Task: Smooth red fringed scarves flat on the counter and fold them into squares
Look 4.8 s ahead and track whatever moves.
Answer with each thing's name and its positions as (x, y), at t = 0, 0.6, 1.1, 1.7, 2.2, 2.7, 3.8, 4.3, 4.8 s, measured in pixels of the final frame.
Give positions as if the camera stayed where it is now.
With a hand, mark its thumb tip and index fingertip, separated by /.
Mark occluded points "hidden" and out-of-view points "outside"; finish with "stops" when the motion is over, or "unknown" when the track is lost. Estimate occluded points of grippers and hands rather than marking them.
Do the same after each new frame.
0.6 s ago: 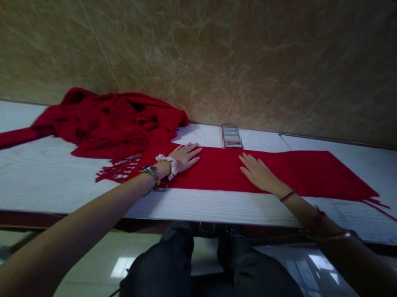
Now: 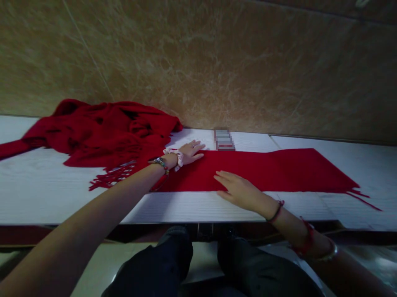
red fringed scarf: (226, 169) (224, 169) (226, 170) (231, 167) (298, 150) (293, 167) (217, 172) (218, 167) (221, 171)
left hand: (200, 157)/(203, 149) (211, 154)/(211, 153) (219, 153)/(219, 148) (225, 144)/(225, 139) unknown
right hand: (219, 190)/(214, 176) (224, 188)/(221, 189) (239, 187)/(235, 188) (244, 183)/(241, 184) (354, 156)/(342, 148) (337, 177)/(327, 167) (259, 180)/(249, 170) (270, 181)/(260, 169) (271, 186)/(259, 171)

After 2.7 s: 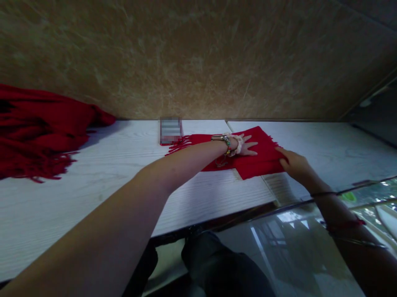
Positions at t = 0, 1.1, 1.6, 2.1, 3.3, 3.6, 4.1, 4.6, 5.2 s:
red fringed scarf: (245, 153) (155, 174) (154, 169) (163, 172) (169, 171) (161, 174) (154, 174) (144, 177) (148, 178)
left hand: (253, 155)/(255, 149) (164, 147)/(166, 141) (165, 124)/(165, 127) (171, 132)/(169, 135) unknown
right hand: (281, 158)/(274, 149) (202, 177)/(192, 166) (212, 176)/(203, 163) (216, 181)/(204, 166) (197, 136)/(191, 131) (189, 153)/(182, 144) (197, 179)/(178, 177) (197, 177)/(190, 176) (200, 184)/(194, 185)

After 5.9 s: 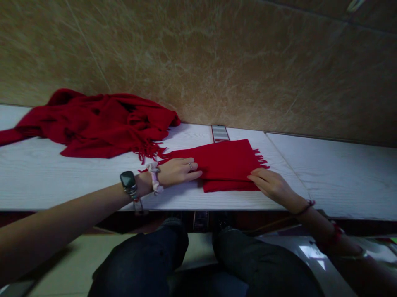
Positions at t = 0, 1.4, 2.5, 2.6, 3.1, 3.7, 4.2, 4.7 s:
left hand: (194, 175)/(199, 177) (206, 167)/(209, 159) (210, 159)/(207, 147) unknown
right hand: (255, 181)/(245, 180) (221, 159)/(220, 146) (245, 151)/(246, 145) (246, 148)/(248, 140) (234, 156)/(232, 148) (229, 164)/(227, 152) (221, 174)/(215, 160) (198, 191)/(190, 188)

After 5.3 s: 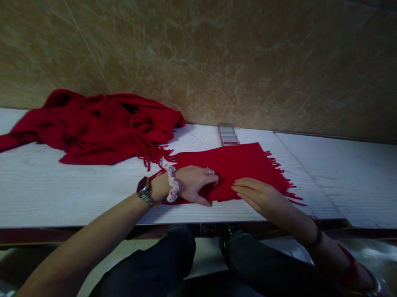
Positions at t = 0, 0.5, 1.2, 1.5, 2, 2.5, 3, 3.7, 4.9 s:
left hand: (209, 205)/(212, 189) (203, 191)/(212, 188) (188, 188)/(190, 191) (187, 193)/(188, 194) (182, 188)/(180, 193) (178, 188)/(186, 189) (171, 194)/(183, 196) (175, 197)/(191, 185) unknown
right hand: (241, 194)/(231, 190) (233, 193)/(229, 192) (243, 189)/(232, 188) (245, 188)/(238, 190) (251, 186)/(239, 182) (267, 180)/(253, 175) (282, 179)/(270, 179) (239, 182)/(232, 168) (194, 203)/(190, 203)

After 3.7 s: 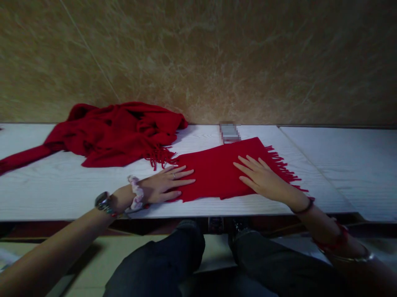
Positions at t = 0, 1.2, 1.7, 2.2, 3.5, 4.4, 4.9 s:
red fringed scarf: (223, 171) (224, 169) (223, 167) hidden (242, 168) stops
right hand: (240, 178)/(233, 164) (195, 198)/(193, 199) (194, 186)/(191, 188) (277, 168)/(275, 156) (265, 173)/(250, 171) (271, 176)/(267, 176) (278, 172)/(269, 169)

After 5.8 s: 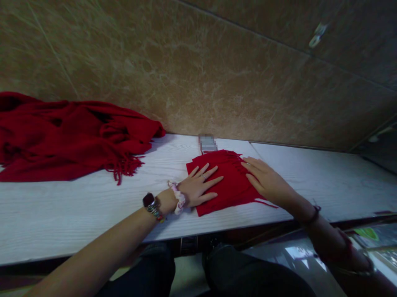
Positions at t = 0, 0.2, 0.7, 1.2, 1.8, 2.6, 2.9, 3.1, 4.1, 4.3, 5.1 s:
red fringed scarf: (223, 181) (223, 181) (221, 178) (222, 181) (221, 181) (224, 180) (222, 182) (222, 180) (213, 179) (188, 183) (174, 185)
left hand: (216, 195)/(223, 178) (212, 197)/(220, 180) (219, 195)/(229, 189) (213, 187)/(227, 182) (217, 204)/(223, 185) (213, 193)/(205, 165) unknown
right hand: (246, 179)/(238, 168) (237, 188)/(230, 174) (249, 183)/(241, 183) (245, 185)/(241, 182) (244, 187)/(238, 189) (238, 155)/(233, 153) (225, 164)/(218, 166) (247, 160)/(244, 163) (219, 169)/(219, 160) (202, 169)/(201, 158) (218, 190)/(212, 173)

